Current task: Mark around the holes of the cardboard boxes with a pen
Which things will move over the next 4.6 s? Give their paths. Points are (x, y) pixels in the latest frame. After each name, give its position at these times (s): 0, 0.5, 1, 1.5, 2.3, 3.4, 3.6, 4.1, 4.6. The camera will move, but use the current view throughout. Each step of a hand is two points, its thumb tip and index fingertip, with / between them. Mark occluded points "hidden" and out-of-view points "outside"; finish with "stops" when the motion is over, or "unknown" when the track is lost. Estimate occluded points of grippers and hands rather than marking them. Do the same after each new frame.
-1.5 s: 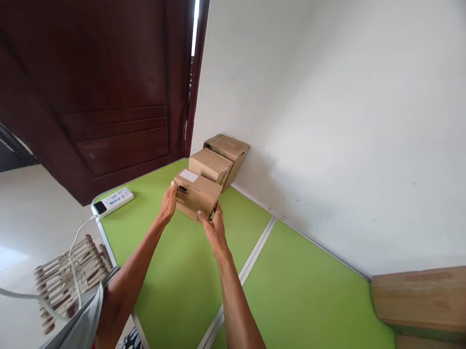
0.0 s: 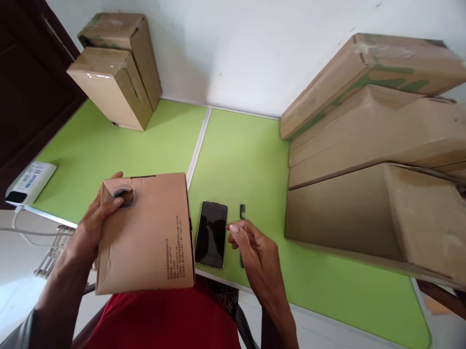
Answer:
small cardboard box with white label: (146, 233) (156, 271) (156, 301) (152, 303) (147, 316) (148, 286) (139, 286) (137, 280) (144, 287)
black and grey pen: (242, 221) (238, 234) (195, 286) (214, 300) (171, 329) (228, 207) stops
black smartphone: (211, 234) (211, 234) (211, 234) (211, 234) (211, 234) (211, 234) (206, 237) (210, 250) (142, 312)
left hand: (129, 194)/(124, 178) (152, 223)/(151, 204) (173, 270)/(177, 213) (167, 268)/(172, 217) (161, 290)/(172, 220) (142, 257)/(150, 211) (131, 256)/(141, 210) (128, 258)/(130, 213) (165, 263)/(168, 210)
right hand: (229, 221)/(225, 238) (239, 232)/(246, 244) (196, 253)/(196, 235) (215, 257)/(215, 227) (176, 288)/(178, 282) (219, 232)/(238, 232) (203, 246)/(226, 243) (215, 248)/(224, 242) (186, 301)/(176, 285)

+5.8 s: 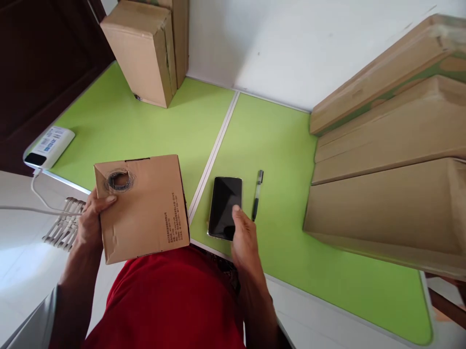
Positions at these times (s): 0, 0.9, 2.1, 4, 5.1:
small cardboard box with white label: (143, 207) (353, 270) hidden (359, 274) (359, 274)
plain taped cardboard box with corner hole: (141, 54) (141, 54) (141, 54) (198, 240) (157, 254)
black smartphone: (225, 207) (223, 196) stops
left hand: (116, 194)/(124, 174) (301, 293)/(285, 212) (133, 85)/(115, 84) (131, 246)/(134, 216) (98, 231)/(117, 205)
right hand: (236, 202)/(233, 221) (386, 316)/(357, 268) (202, 149)/(217, 129) (241, 236)/(235, 208) (221, 239)/(221, 209)

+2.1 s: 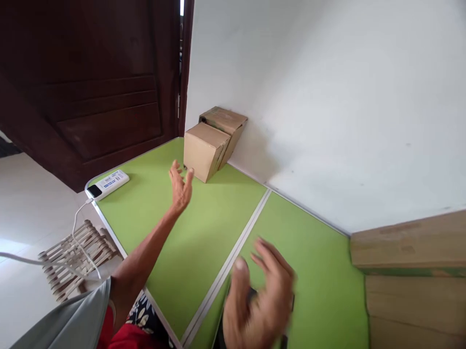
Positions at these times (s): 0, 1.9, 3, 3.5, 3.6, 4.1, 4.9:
plain taped cardboard box with corner hole: (205, 151) outside outside outside outside outside outside
left hand: (191, 166)/(177, 157) outside/(149, 298) (112, 301)/(133, 266) outside outside outside/(181, 295) (200, 347)/(181, 300)
right hand: (236, 258)/(253, 241) outside/(252, 338) outside/(239, 340) unknown

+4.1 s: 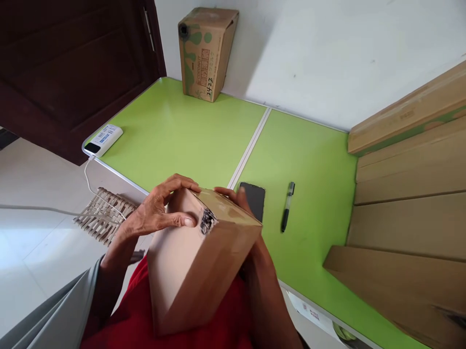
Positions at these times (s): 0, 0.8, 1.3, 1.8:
plain taped cardboard box with corner hole: (202, 257) (213, 253) (215, 250) (214, 246)
black and grey pen: (287, 207) (287, 207) (287, 207) (358, 214)
left hand: (200, 223)/(203, 193) (227, 217)/(204, 197) (233, 216)/(214, 210) (218, 213)/(212, 199)
right hand: (241, 183)/(217, 192) (241, 220)/(238, 199) (282, 208)/(270, 201) (305, 207)/(307, 214)

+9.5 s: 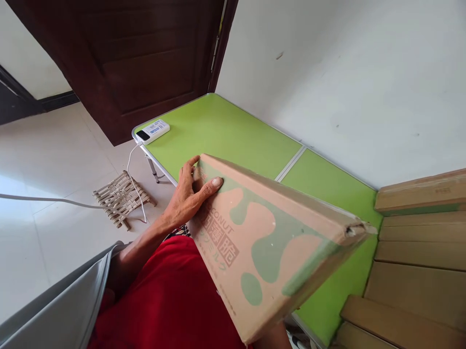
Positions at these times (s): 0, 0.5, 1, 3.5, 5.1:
cardboard box with green coconut print: (269, 247) (222, 239) (234, 253) (277, 232) (270, 255)
left hand: (220, 177)/(202, 157) (208, 175)/(209, 171) unknown

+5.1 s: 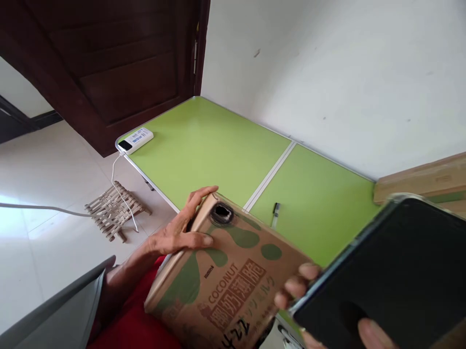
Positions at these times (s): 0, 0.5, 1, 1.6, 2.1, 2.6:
cardboard box with green coconut print: (226, 276) (288, 285) (215, 282) (210, 271) (240, 254) (230, 154)
black smartphone: hidden (248, 275) (354, 321) (326, 249) (353, 251) (353, 251)
left hand: (211, 243)/(216, 186) (219, 264)/(230, 198) (205, 238)/(210, 189) (197, 215)/(196, 189) (201, 217)/(201, 156) (209, 160)/(204, 140)

